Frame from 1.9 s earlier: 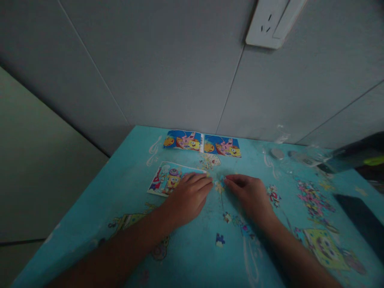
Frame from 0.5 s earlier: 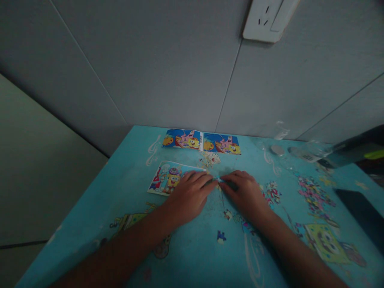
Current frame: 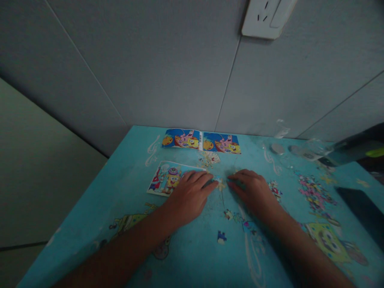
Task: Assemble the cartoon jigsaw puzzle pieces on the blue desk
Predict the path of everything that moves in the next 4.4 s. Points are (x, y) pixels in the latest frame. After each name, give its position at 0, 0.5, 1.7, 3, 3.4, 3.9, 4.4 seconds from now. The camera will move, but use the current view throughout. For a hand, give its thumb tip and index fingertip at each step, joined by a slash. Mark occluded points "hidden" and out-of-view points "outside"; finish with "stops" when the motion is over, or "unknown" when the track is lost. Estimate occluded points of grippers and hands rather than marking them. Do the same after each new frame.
right hand: (232, 183)/(228, 179) (232, 185)/(218, 179) (234, 183)/(232, 180) (232, 186)/(225, 178) (233, 186)/(224, 178) stops

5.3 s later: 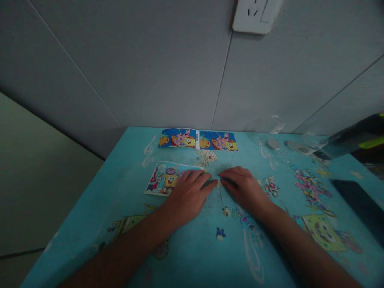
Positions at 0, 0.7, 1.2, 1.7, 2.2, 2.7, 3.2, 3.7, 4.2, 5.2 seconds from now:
left hand: (206, 192)/(218, 183) (206, 192)/(218, 183) (205, 191)/(217, 182) (201, 188)/(200, 184) (202, 197)/(201, 184) (199, 194)/(202, 185) stops
right hand: (223, 181)/(217, 178) (232, 179)/(221, 176) (227, 185)/(218, 183) (226, 186)/(213, 179) (226, 187)/(214, 181) (241, 232)/(223, 215) (238, 235)/(224, 215) (277, 264)/(258, 240) (304, 226)/(299, 216) (291, 209)/(295, 210)

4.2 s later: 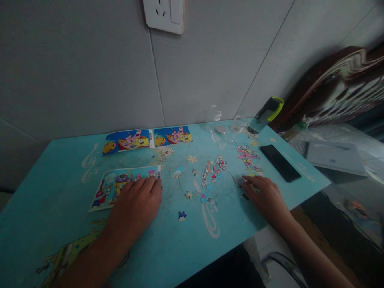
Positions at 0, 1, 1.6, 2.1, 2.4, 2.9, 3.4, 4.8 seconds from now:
teal and magenta puzzle piece: (203, 198) (203, 198) (203, 198) (204, 197) (204, 197) (204, 197) (201, 208) (201, 209)
right hand: (244, 185)/(242, 179) (236, 176)/(240, 176) (211, 200)/(204, 198) (210, 200)/(205, 195) (209, 199)/(207, 197) (209, 197)/(208, 199) (207, 208)/(202, 210) (228, 160)/(226, 161)

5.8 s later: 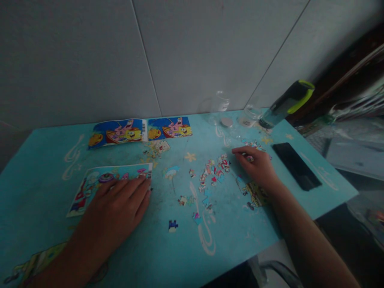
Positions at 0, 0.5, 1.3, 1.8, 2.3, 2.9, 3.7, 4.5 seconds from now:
right hand: (238, 155)/(232, 153) (228, 163)/(226, 160) (228, 164)/(227, 165) (229, 164)/(227, 165) (228, 168)/(225, 167) (235, 160)/(232, 161) (234, 160)/(231, 162) (242, 152)/(240, 154)

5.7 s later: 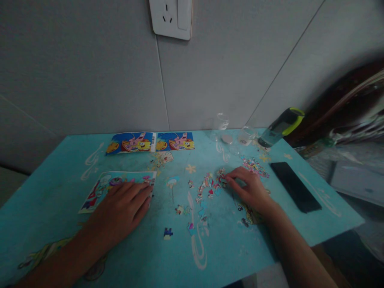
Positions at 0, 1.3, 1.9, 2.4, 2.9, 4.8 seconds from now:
right hand: (229, 180)/(226, 181) (211, 199)/(207, 200) (237, 173)/(232, 172) (267, 171)/(260, 168) (267, 165)/(260, 162) (264, 175)/(260, 172)

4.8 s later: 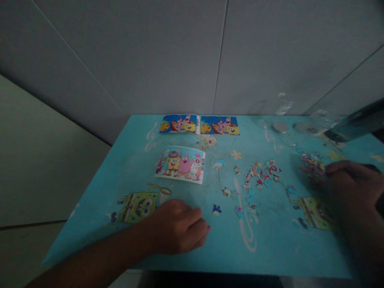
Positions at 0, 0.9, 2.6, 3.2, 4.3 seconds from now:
left hand: (205, 227)/(194, 233) (208, 223)/(202, 230) unknown
right hand: (333, 176)/(327, 171) (329, 176)/(320, 174) (328, 176)/(318, 173) (326, 176)/(317, 173) (323, 177)/(314, 173)

